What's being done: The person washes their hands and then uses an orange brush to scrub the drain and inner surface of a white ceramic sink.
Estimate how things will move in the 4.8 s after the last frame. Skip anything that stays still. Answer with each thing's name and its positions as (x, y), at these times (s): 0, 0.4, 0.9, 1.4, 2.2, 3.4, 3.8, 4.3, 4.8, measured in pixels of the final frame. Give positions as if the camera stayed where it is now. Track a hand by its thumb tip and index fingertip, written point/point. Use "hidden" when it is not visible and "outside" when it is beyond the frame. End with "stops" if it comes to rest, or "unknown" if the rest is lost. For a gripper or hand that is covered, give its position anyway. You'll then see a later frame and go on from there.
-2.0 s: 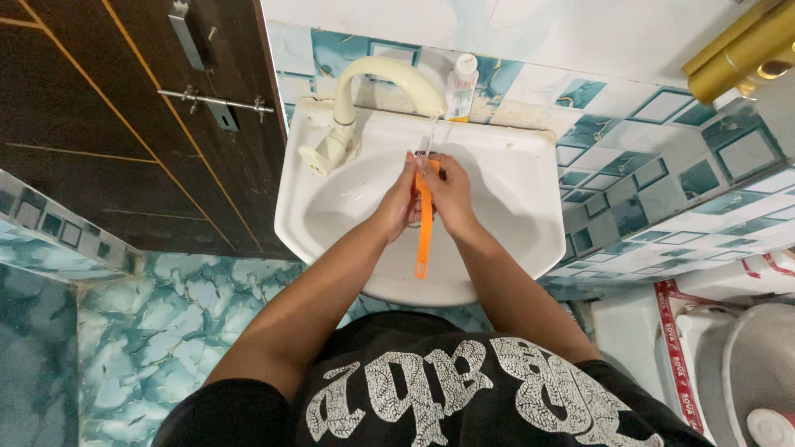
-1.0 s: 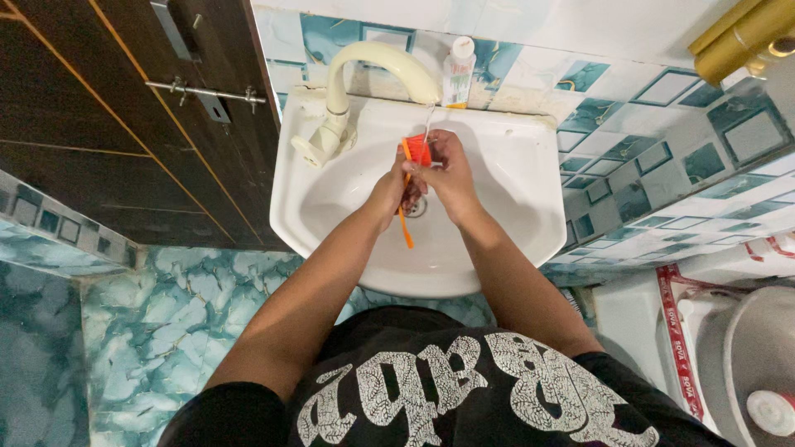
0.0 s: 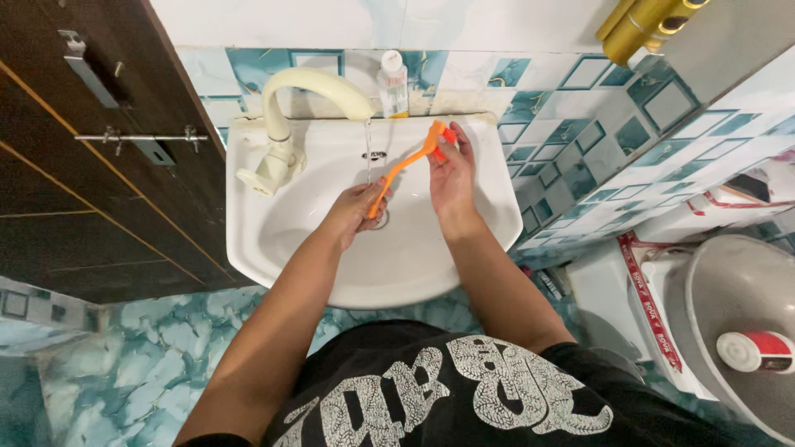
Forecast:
orange scrub brush with red bristles: (409, 163) (399, 234) (376, 219) stops
cream plastic tap knob: (258, 180) (258, 180) (258, 180) (258, 180) hidden (265, 158) (266, 159) (266, 156) hidden
left hand: (382, 178)/(388, 196) (380, 216)/(374, 216) (344, 154)/(358, 170) (349, 93)/(339, 37) (300, 73)/(304, 81) (290, 151)/(265, 137) (295, 153)/(268, 136) (292, 157)/(264, 136) (308, 134)/(265, 92)
right hand: (445, 139)/(453, 122) (422, 156)/(420, 175) (370, 153)/(375, 155) (348, 36)/(327, 38) (364, 78)/(326, 96) (332, 116)/(299, 134) (381, 126)/(383, 125) (328, 113)/(301, 125) (403, 84)/(391, 76)

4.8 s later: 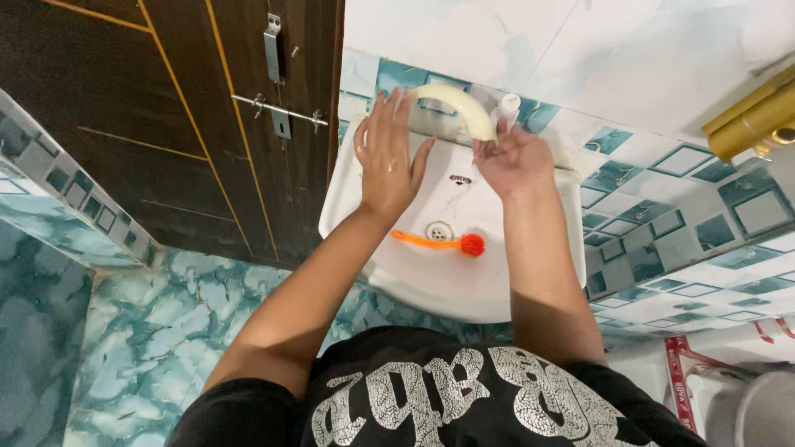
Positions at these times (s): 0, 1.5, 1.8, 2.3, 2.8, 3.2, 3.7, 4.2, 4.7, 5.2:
cream plastic tap knob: hidden (404, 162) (396, 160) (383, 157) (371, 154) (378, 160) (386, 165) (376, 161) stops
left hand: (427, 142)/(412, 99) (440, 85)/(430, 104) (436, 102)/(423, 116) (400, 147)/(386, 127) (394, 156)/(374, 141) (396, 161)/(377, 141) (400, 162)/(378, 143) (392, 153)/(379, 144) stops
right hand: (506, 129)/(499, 120) (457, 97)/(456, 65) (460, 102)/(476, 87) (460, 185)/(458, 179) (463, 129)/(424, 132) (475, 156)/(462, 147) (469, 152)/(461, 143) (474, 134)/(467, 128) (479, 133)/(474, 127) (479, 135)/(475, 126)

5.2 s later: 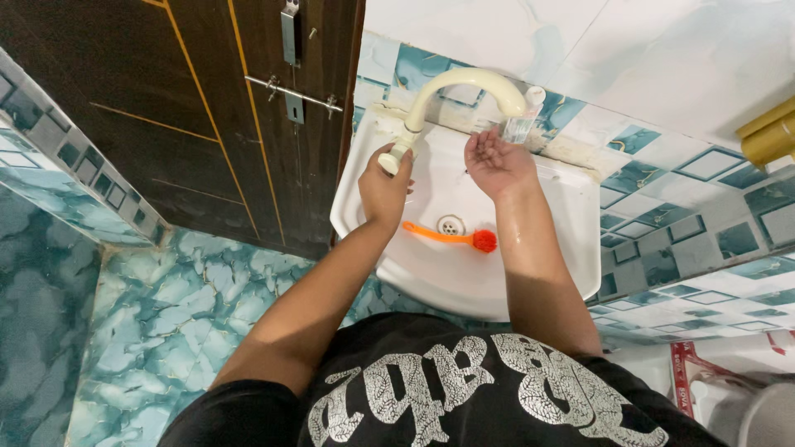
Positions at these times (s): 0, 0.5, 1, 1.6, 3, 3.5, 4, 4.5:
left hand: (411, 154)/(399, 147) (366, 147)/(371, 134) (369, 145)/(371, 132) (371, 143)/(372, 130) (429, 123)/(444, 112) (441, 139)/(458, 143) (478, 117)/(494, 116) (449, 110)/(467, 101)
right hand: (497, 139)/(493, 129) (461, 121)/(442, 114) (505, 150)/(490, 140) (475, 103)/(442, 107) (471, 115)/(451, 111) (502, 143)/(493, 133) (510, 124)/(505, 114) (499, 84)/(472, 89)

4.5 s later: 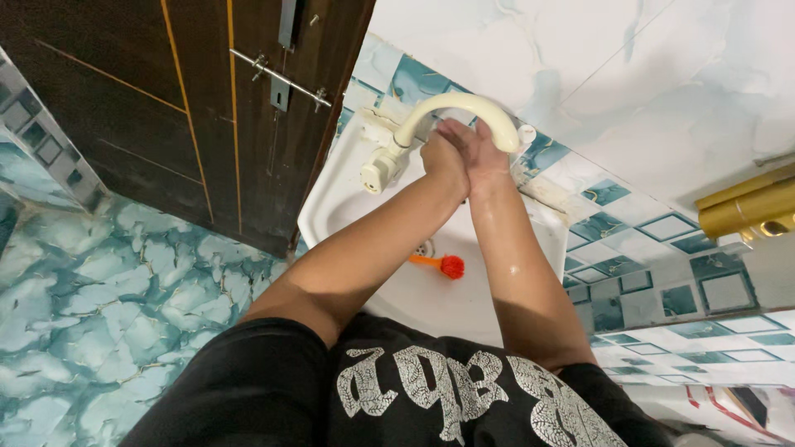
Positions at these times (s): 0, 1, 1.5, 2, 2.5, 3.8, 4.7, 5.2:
orange scrub brush with red bristles: (431, 262) (431, 262) (431, 262) (431, 262) (431, 262) (431, 262) (436, 264) (410, 248)
left hand: (436, 137)/(454, 133) (436, 147)/(449, 146) (425, 176)/(417, 182) (343, 234)/(332, 193) (342, 235)/(338, 200) (341, 208)/(314, 216) (367, 186)/(344, 163) (311, 220)/(310, 199)
right hand: (486, 123)/(461, 123) (473, 145)/(457, 136) (478, 167)/(473, 162) (435, 157)/(406, 152) (434, 199)/(421, 198) (416, 214)/(407, 214) (388, 266)/(403, 268) (406, 238)/(402, 237)

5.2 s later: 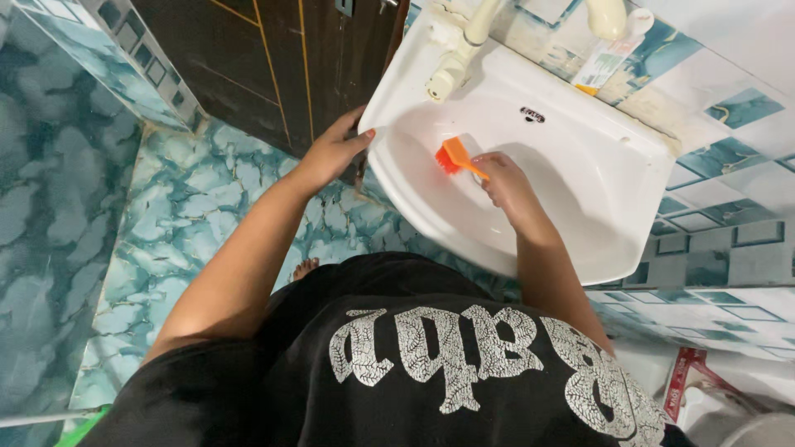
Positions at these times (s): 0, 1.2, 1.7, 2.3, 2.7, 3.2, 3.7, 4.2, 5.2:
orange scrub brush with red bristles: (475, 168) (357, 171) (317, 130) (350, 109) (340, 101) (312, 91) (353, 108) (394, 121) (404, 137)
left hand: (372, 133)/(374, 110) (335, 108)/(371, 111) (321, 109)/(376, 120) (331, 108)/(379, 119) (341, 112)/(379, 117) (350, 118)/(376, 115) (364, 115)/(377, 112) (382, 124)/(374, 122) (378, 120)/(375, 136)
right hand: (479, 161)/(475, 159) (434, 195)/(424, 178) (420, 176)/(402, 147) (433, 154)/(427, 126) (425, 144)/(418, 135) (413, 137)/(395, 106) (418, 157)/(408, 134) (422, 172)/(404, 149) (431, 171)/(416, 150)

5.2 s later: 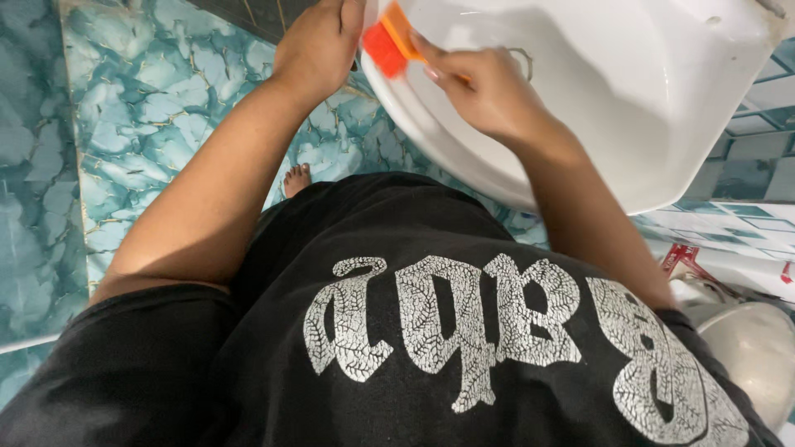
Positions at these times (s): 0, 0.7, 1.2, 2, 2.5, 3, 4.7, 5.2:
orange scrub brush with red bristles: (417, 57) (480, 134) (505, 145) (409, 54) (410, 69) (421, 44) (540, 87) (527, 75)
left hand: outside/(352, 17) outside/(355, 25) outside/(361, 34) (364, 1)/outside outside/(370, 12) (382, 1)/outside (436, 21)/outside unknown
right hand: (436, 74)/(415, 40) (497, 147)/(479, 132) (524, 159)/(499, 141) (430, 69)/(403, 34) (441, 89)/(406, 46) (439, 72)/(429, 67) (540, 88)/(542, 82) (532, 83)/(530, 81)

